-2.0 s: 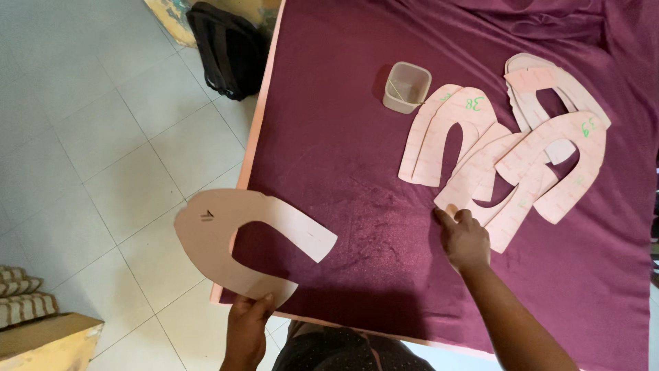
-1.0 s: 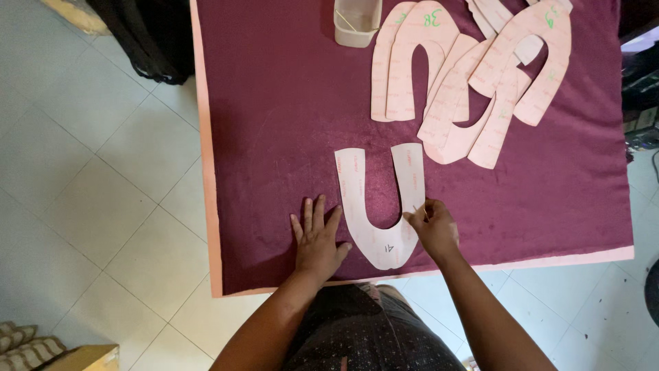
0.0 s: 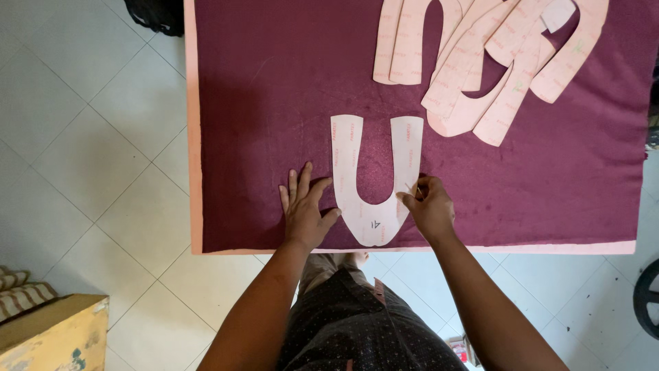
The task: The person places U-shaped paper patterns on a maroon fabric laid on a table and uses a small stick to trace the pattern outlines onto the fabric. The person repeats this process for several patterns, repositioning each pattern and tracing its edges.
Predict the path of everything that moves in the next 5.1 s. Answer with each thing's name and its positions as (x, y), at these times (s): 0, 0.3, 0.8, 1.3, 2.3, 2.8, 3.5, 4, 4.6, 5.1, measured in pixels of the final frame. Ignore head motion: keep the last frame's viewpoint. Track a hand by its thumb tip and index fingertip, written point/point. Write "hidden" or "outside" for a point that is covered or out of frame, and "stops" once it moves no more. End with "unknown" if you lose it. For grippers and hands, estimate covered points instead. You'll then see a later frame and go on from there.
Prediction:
small tracing stick: (412, 189) (412, 188) (412, 188) (413, 188) (413, 190) (413, 191) (383, 189) (342, 186) (340, 163) (339, 135)
left hand: (338, 213)/(330, 182) (338, 213)/(333, 181) (337, 213)/(333, 182) (337, 213)/(334, 182) (340, 216)/(334, 184) (340, 217)/(333, 184) (356, 220)/(344, 187) (363, 230)/(359, 227) (363, 222)/(359, 214) (361, 205)/(359, 196)
right hand: (399, 197)/(419, 185) (400, 195)/(418, 183) (400, 195)/(421, 183) (400, 196)/(420, 185) (399, 197)/(419, 185) (400, 198)/(419, 186) (382, 166)/(386, 173) (348, 186)/(344, 184) (341, 168)/(341, 165) (342, 137)/(342, 133)

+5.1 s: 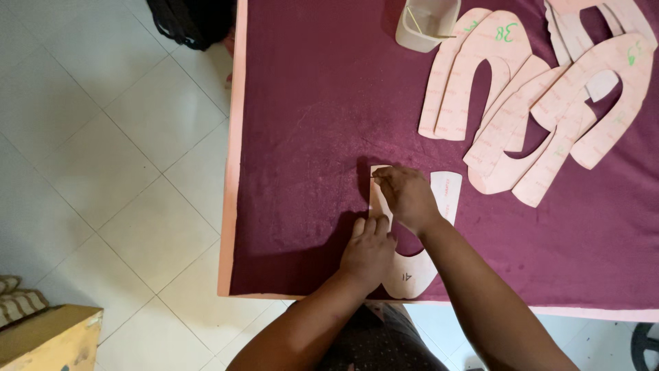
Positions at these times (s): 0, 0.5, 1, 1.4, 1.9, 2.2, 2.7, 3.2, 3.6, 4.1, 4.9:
small tracing stick: (375, 178) (373, 173) (379, 168) (389, 170) (380, 168) (389, 169) (405, 172) (391, 168) (406, 173) (403, 178) (398, 209)
left hand: (388, 248)/(385, 237) (383, 235)/(382, 211) (382, 238)/(381, 203) (379, 229)/(381, 197) (378, 228)/(381, 198) (378, 228)/(382, 203) (381, 227)/(382, 200) (381, 226)/(382, 204) (379, 228)/(382, 202) (378, 249)/(383, 200) (376, 248)/(381, 202)
right hand: (378, 182)/(377, 177) (377, 173)/(378, 171) (380, 170)/(380, 165) (391, 173)/(390, 169) (385, 174)/(381, 167) (394, 175)/(393, 170) (405, 176)/(404, 171) (395, 173)/(393, 169) (408, 175)/(408, 172) (403, 177)/(405, 176) (402, 219)/(400, 212)

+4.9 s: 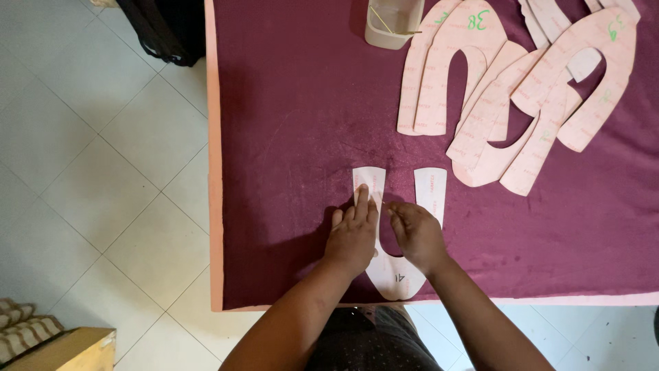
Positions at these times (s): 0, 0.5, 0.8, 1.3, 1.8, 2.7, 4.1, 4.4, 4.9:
small tracing stick: (387, 208) (387, 252) (388, 253) (410, 259) (421, 244) (419, 200) (416, 182) (415, 174) (417, 173)
left hand: (369, 249)/(370, 202) (369, 248)/(369, 201) (368, 248)/(369, 199) (367, 247)/(369, 200) (368, 248)/(368, 200) (379, 233)/(390, 208) (375, 245)/(411, 202) (379, 242)/(411, 202) (374, 250)/(411, 204)
right hand: (391, 218)/(390, 211) (394, 256)/(390, 248) (396, 261)/(392, 253) (414, 265)/(415, 260) (422, 253)/(424, 247) (425, 207)/(425, 202) (421, 181)/(421, 177) (419, 178)/(420, 173) (424, 182)/(422, 178)

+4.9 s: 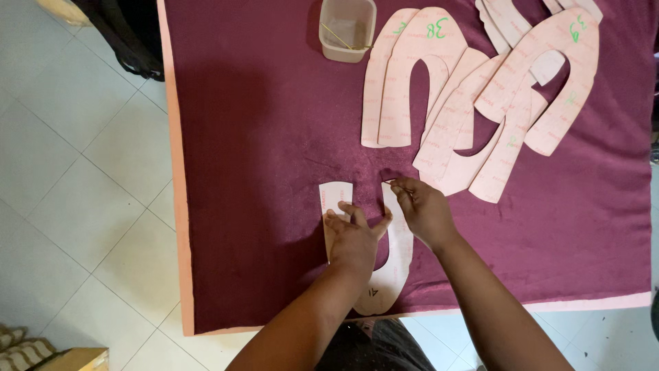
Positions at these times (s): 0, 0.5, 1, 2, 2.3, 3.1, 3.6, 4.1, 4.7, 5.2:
small tracing stick: (390, 181) (417, 182) (417, 183) (416, 256) (419, 195) (418, 224) (417, 258) (414, 264) (409, 263) (412, 252)
left hand: (351, 261)/(387, 212) (354, 260)/(385, 213) (350, 262)/(387, 213) (349, 254)/(389, 211) (349, 258)/(388, 213) (367, 270)/(390, 213) (387, 270)/(391, 211) (385, 267)/(390, 210) (380, 269)/(386, 205) (380, 269)/(385, 203)
right hand: (397, 190)/(397, 185) (420, 185)/(423, 181) (421, 188)/(422, 185) (417, 258)/(417, 252) (423, 194)/(425, 191) (426, 243)/(420, 229) (421, 263)/(421, 257) (417, 276)/(418, 269) (414, 275)/(411, 265) (417, 259)/(416, 254)

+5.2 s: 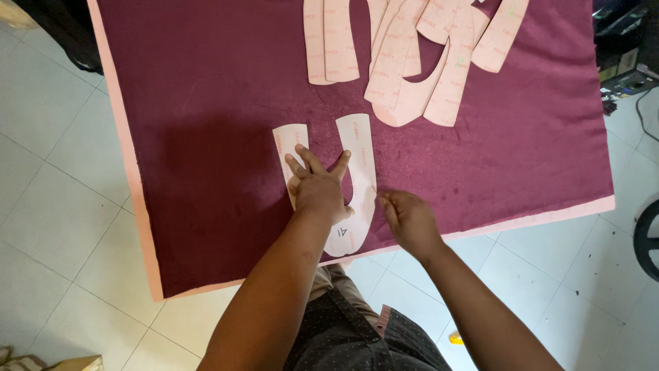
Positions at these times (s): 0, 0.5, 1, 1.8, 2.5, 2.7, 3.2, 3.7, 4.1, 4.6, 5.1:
small tracing stick: (380, 197) (367, 253) (366, 253) (351, 257) (334, 262) (350, 257) (341, 260) (318, 241) (328, 251) (313, 237) (354, 237)
left hand: (348, 216)/(345, 151) (348, 215)/(346, 150) (349, 215)/(346, 151) (349, 216)/(346, 150) (350, 214)/(335, 145) (350, 215)/(333, 146) (317, 199)/(335, 146) (324, 209)/(325, 146) (326, 214)/(312, 153) (307, 203)/(309, 161) (309, 199)/(311, 187)
right hand: (385, 202)/(384, 198) (371, 251)/(372, 246) (374, 253)/(371, 246) (361, 262)/(356, 255) (348, 271)/(343, 262) (362, 266)/(358, 257) (353, 269)/(349, 260) (326, 252)/(322, 245) (334, 257)/(330, 250) (321, 246)/(318, 237) (359, 242)/(354, 234)

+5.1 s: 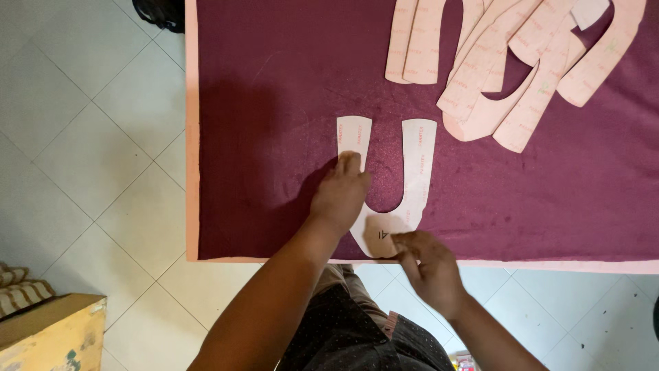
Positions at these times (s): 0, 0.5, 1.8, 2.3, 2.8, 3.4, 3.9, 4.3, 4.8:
U-shaped paper pattern marked 41: (384, 222) (384, 222) (384, 222) (384, 222) (386, 228) (328, 217) (353, 211) (362, 210) (372, 212)
small tracing stick: (394, 242) (352, 214) (352, 230) (353, 230) (445, 201) (444, 188) (447, 137) (426, 105) (399, 65)
pile of pink U-shaped paper patterns: (507, 52) (507, 52) (507, 52) (507, 52) (507, 52) (507, 52) outside outside outside
left hand: (353, 194)/(357, 182) (373, 230)/(378, 207) (387, 212)/(371, 205) (385, 222)/(371, 198) (356, 222)/(340, 197) (293, 207)/(296, 203) (302, 226)/(304, 223) (307, 230)/(308, 226) (314, 239)/(315, 234)
right hand: (399, 248)/(394, 239) (362, 227)/(352, 215) (357, 239)/(351, 233) (358, 239)/(352, 236) (439, 207)/(429, 197) (430, 188)/(441, 172) (442, 134)/(457, 96) (486, 71)/(476, 42) (418, 78)/(392, 64)

